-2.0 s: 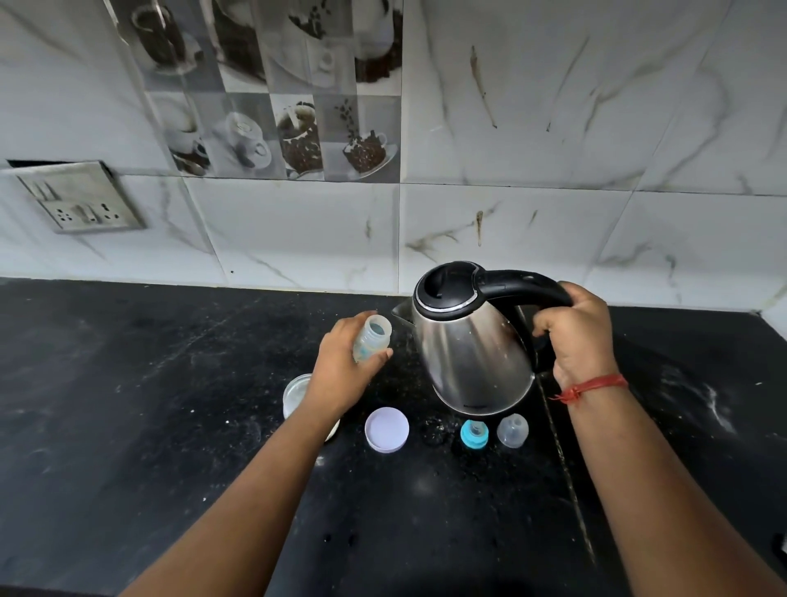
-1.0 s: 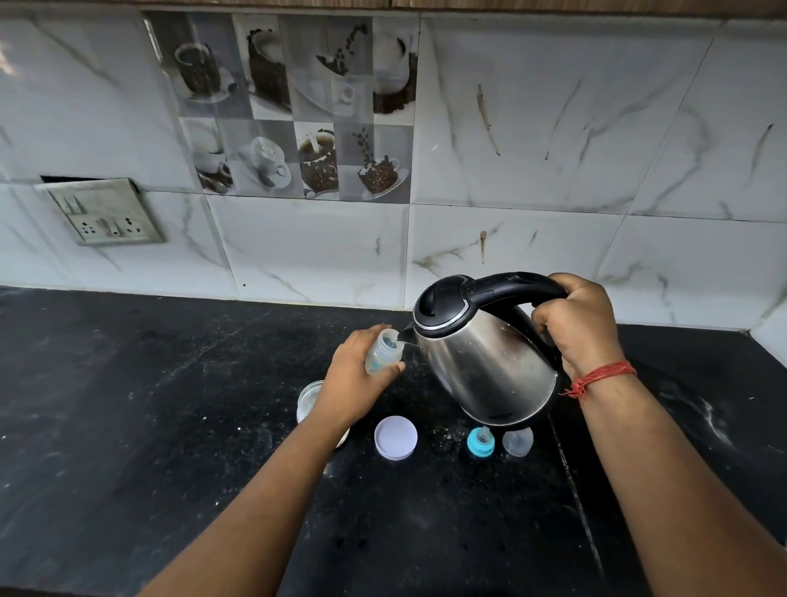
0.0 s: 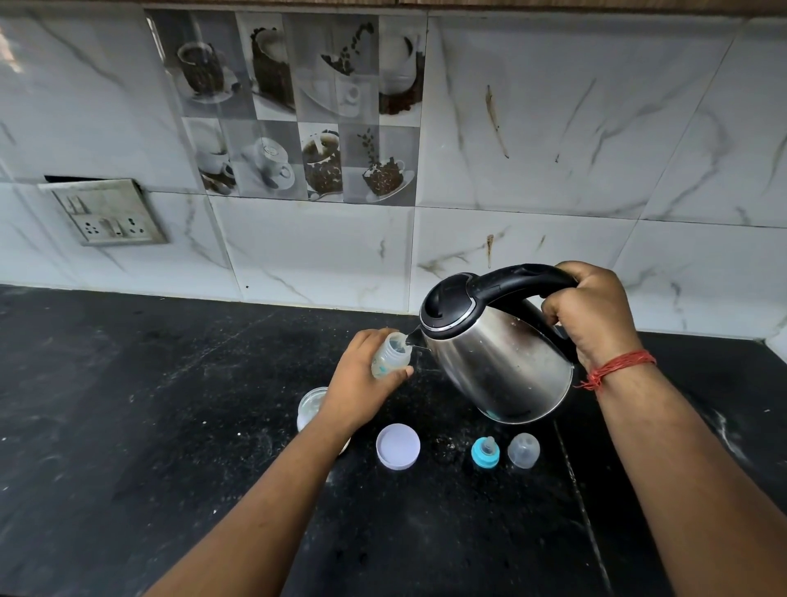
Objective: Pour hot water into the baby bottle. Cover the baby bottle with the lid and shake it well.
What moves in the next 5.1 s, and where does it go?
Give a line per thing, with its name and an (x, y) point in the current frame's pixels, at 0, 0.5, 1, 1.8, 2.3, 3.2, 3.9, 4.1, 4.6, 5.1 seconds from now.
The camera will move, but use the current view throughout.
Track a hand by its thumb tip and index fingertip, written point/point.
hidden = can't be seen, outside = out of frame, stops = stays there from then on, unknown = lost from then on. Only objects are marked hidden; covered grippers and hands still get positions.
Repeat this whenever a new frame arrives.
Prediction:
steel electric kettle: (496, 347) (492, 336) (483, 319) (448, 291) (453, 294) (480, 316) stops
clear baby bottle: (391, 354) (392, 356) (391, 357) (388, 366) (394, 366) (418, 394) (429, 403) (429, 399) (422, 399) (420, 390)
blue bottle ring with nipple: (486, 452) (486, 452) (486, 452) (486, 452) (486, 452) (486, 452) (487, 420) (475, 384) (436, 376) (433, 364)
left hand: (407, 370)/(396, 333) (409, 372)/(398, 337) (409, 372)/(398, 338) (404, 378)/(395, 346) (408, 377)/(402, 346) (434, 408)/(430, 374) (446, 416)/(440, 383) (446, 411)/(442, 377) (443, 407)/(428, 374) (437, 397)/(428, 361)
right hand: (548, 318)/(547, 300) (546, 317)/(543, 297) (545, 322)/(545, 303) (499, 358)/(495, 327) (499, 358)/(498, 336) (518, 458)/(512, 422) (483, 433)/(492, 391) (472, 401)/(484, 353) (438, 394)/(443, 338) (434, 382)/(439, 328)

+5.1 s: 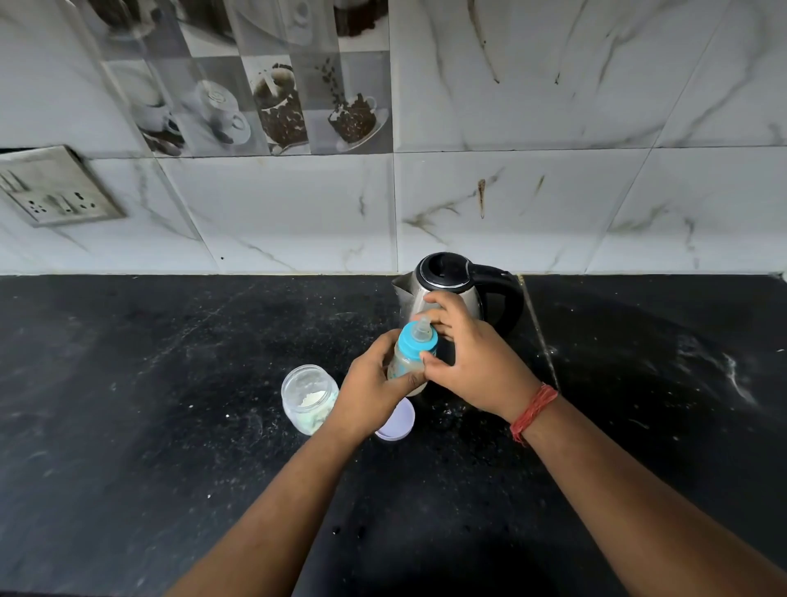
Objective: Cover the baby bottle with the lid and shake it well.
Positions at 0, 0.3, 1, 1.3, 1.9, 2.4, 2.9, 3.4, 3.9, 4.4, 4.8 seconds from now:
right hand: (421, 358)/(423, 297) (420, 357)/(424, 293) (422, 352)/(428, 296) (429, 356)/(428, 278) (429, 354)/(433, 264) (422, 354)/(435, 263) (420, 352)/(431, 268) (422, 350)/(433, 262) (421, 350)/(430, 267) (423, 351)/(427, 265) (412, 344)/(423, 268)

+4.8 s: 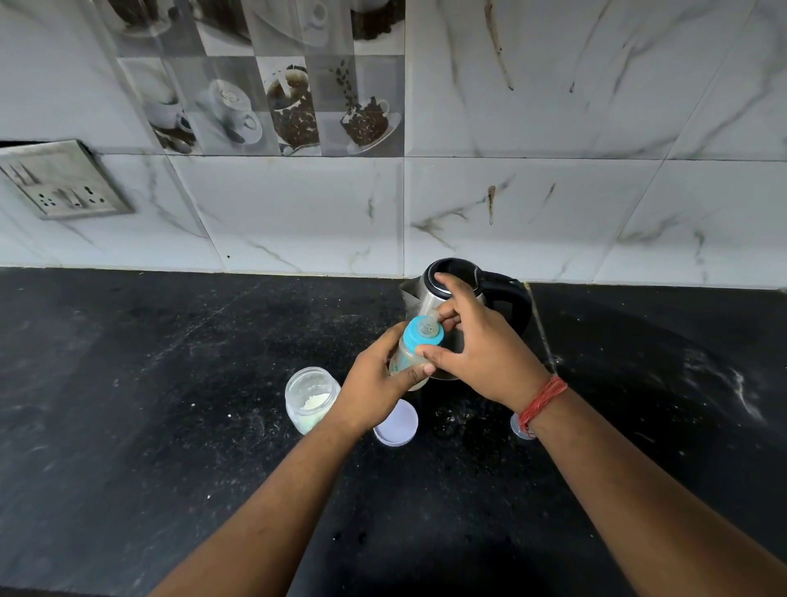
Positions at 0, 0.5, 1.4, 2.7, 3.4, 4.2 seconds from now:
clear baby bottle: (411, 359) (413, 361) (415, 358) (422, 354) stops

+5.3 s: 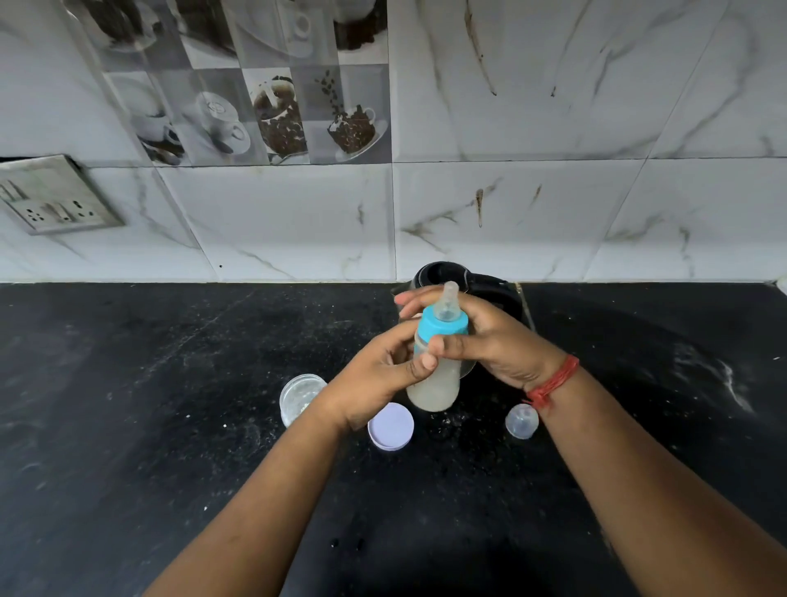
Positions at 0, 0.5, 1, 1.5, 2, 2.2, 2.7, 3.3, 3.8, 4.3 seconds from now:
clear baby bottle: (437, 370) (428, 351) (438, 374) (430, 352) (412, 369) (415, 387) (424, 388) (422, 382) (433, 374) (476, 400)
blue bottle ring with nipple: (444, 320) (440, 306) (446, 320) (444, 307) (416, 344) (422, 363) (431, 365) (430, 366) (443, 358) (481, 387)
clear bottle cap: (521, 421) (521, 421) (521, 421) (521, 421) (521, 421) (521, 421) (515, 383) (446, 352) (454, 343) (485, 374)
left hand: (444, 345)/(453, 324) (457, 358)/(448, 309) (464, 379)/(467, 351) (457, 352)/(445, 317) (435, 374)/(410, 350) (438, 392)/(418, 371) (445, 395)/(429, 366) (445, 393)/(436, 365) (450, 388)/(444, 359) (448, 412)/(431, 366)
right hand: (421, 343)/(404, 315) (406, 325)/(405, 317) (421, 347)/(399, 340) (412, 319)/(416, 314) (471, 362)/(483, 352) (497, 412)/(509, 388) (502, 390)/(510, 364) (435, 368)/(432, 330) (436, 375)/(453, 326) (466, 403)/(488, 354)

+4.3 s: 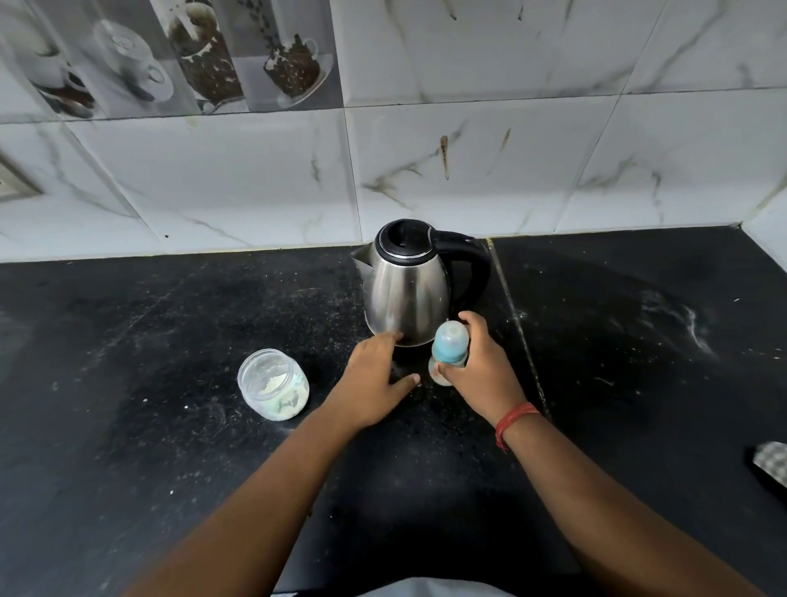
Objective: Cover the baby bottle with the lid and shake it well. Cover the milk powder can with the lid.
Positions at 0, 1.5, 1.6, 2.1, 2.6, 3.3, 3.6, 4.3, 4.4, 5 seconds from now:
clear milk powder jar: (273, 384) (273, 384) (273, 384) (270, 383) (263, 388) (306, 360) (328, 351) (344, 354) (343, 358) (341, 367)
lilac round jar lid: hidden (353, 395) (351, 393) (264, 338) (267, 369) (315, 337) (340, 332) (361, 332) (358, 333) (348, 329)
left hand: (417, 377)/(398, 332) (274, 395)/(234, 333) (273, 399)/(229, 336) (284, 405)/(244, 342) (288, 406)/(260, 354) (328, 380)/(300, 318) (351, 370)/(321, 309) (371, 376)/(347, 312) (368, 376)/(349, 313) (356, 374)/(354, 312)
right hand: (435, 367)/(456, 316) (339, 423)/(346, 368) (342, 414)/(342, 366) (250, 358)/(284, 325) (266, 395)/(263, 347) (292, 347)/(339, 324) (346, 364)/(319, 300) (347, 353)/(333, 292) (344, 354)/(330, 301) (327, 356)/(314, 294)

